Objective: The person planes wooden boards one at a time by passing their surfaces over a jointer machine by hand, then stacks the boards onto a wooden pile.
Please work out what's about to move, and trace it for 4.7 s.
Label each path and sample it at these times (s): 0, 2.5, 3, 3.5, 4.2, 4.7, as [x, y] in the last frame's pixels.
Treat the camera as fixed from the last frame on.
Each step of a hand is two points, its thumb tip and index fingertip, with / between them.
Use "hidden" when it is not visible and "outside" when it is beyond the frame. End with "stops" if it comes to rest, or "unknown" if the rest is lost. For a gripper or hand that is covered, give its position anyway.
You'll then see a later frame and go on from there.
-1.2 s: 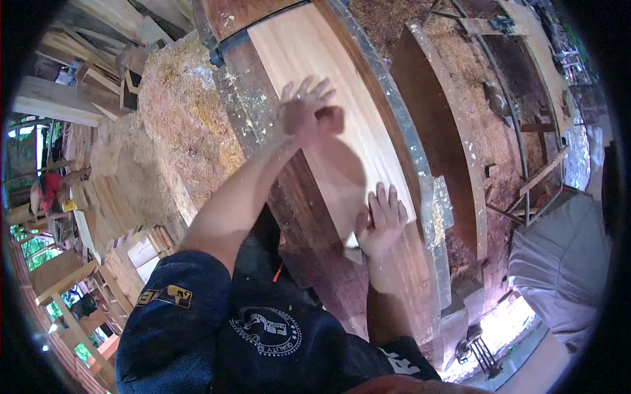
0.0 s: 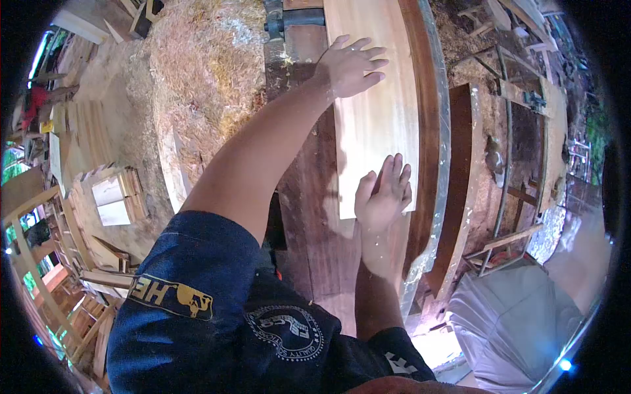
pale pinkish wooden board with a brown streak: [375, 89] hidden hidden hidden outside outside

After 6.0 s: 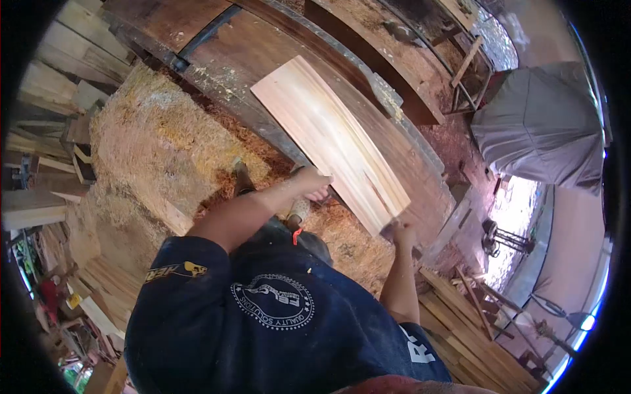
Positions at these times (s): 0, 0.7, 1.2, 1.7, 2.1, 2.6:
pale pinkish wooden board with a brown streak: [335, 138] [305, 79] [289, 62] [280, 56] [277, 53] [260, 39]
left hand: [333, 176]/[327, 182] [303, 61]/[284, 47] [285, 45]/[264, 33] [277, 39]/[257, 27] [269, 33]/[252, 21] unknown
right hand: [397, 216]/[402, 219] [370, 134]/[375, 130] [336, 101]/[341, 88] [326, 93]/[331, 80] [317, 86]/[322, 73] [299, 72]/[305, 60]

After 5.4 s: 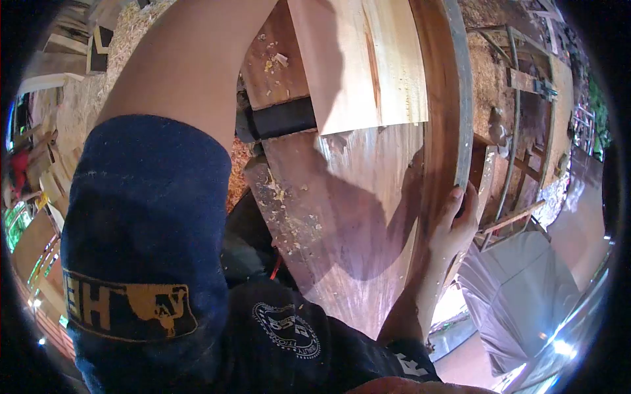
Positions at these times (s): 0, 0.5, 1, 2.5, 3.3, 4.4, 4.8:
pale pinkish wooden board with a brown streak: hidden hidden hidden outside outside [232, 349] [244, 351]

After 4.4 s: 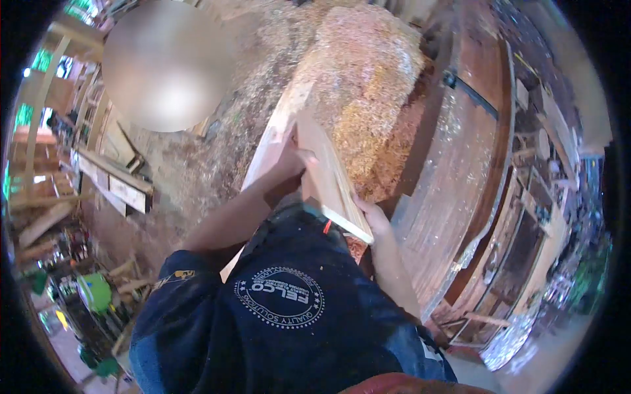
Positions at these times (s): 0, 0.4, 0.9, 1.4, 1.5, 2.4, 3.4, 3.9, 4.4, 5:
pale pinkish wooden board with a brown streak: [325, 172] [267, 232] [170, 293] [177, 318] [179, 326] [175, 364] [181, 337] [178, 337] [175, 337] [168, 331]
left hand: [316, 158]/[323, 154] [245, 247]/[247, 235] [155, 306]/[161, 299] [164, 331]/[171, 324] [171, 341]/[178, 335] [199, 380]/[199, 375] [216, 364]/[215, 363] [204, 363]/[199, 359] [172, 341]/[174, 338] [157, 332]/[166, 327]
right hand: [356, 195]/[343, 199] [309, 231]/[313, 238] [187, 269]/[191, 274] [182, 293]/[185, 298] [181, 304]/[186, 306] [191, 369]/[189, 362] [223, 360]/[219, 353] [213, 359]/[211, 351] [181, 345]/[181, 331] [158, 322]/[162, 314]

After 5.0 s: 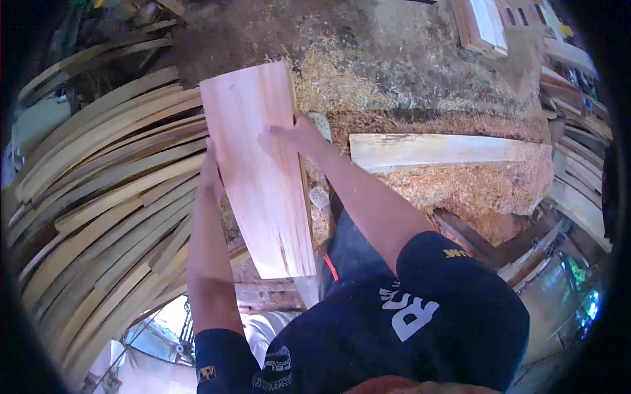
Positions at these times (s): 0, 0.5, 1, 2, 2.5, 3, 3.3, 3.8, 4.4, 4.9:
pale pinkish wooden board with a brown streak: [258, 167] [257, 169] [257, 171] [265, 240] stops
pale wooden board with a dark knot streak: [485, 22] [485, 22] [485, 22] [485, 22] [485, 22] [485, 22] [485, 22] [485, 22] [481, 10] [518, 14]
left hand: [209, 139]/[228, 140] [199, 92]/[225, 97] [253, 121]/[213, 110] [284, 164]/[239, 141] [399, 42]/[384, 33] [477, 24]/[466, 16] [486, 33]/[478, 31] [506, 44]/[483, 30] [492, 36]/[480, 22] [504, 39]/[492, 26]
right hand: [268, 133]/[281, 121] [261, 106]/[287, 93] [312, 111]/[323, 99] [463, 154]/[463, 150] [508, 91]/[505, 96] [512, 119]/[510, 121] [511, 108]/[509, 111] [517, 52]/[515, 54] [486, 35]/[483, 38] [520, 30]/[516, 31]

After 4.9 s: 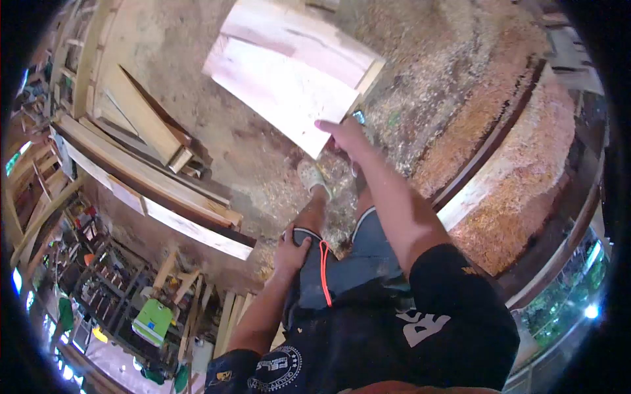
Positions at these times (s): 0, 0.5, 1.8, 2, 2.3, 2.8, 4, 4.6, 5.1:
pale wooden board with a dark knot streak: [281, 94] [378, 301] [420, 378] [438, 371] [448, 369] [464, 357] [500, 319] [511, 305] [515, 301]
left hand: [309, 240]/[290, 224] [310, 228]/[315, 229] [418, 374]/[421, 360] [466, 352]/[461, 343] [476, 345]/[468, 355] [471, 346]/[470, 339] [506, 313]/[516, 306] [517, 301]/[527, 294] [525, 295]/[534, 288]
right hand: [319, 125]/[321, 125] [373, 317]/[382, 306] [375, 393]/[382, 386] [388, 385]/[395, 384] [400, 385]/[405, 384] [424, 375]/[422, 368] [472, 335]/[472, 335] [488, 326]/[494, 323] [496, 321]/[500, 319]

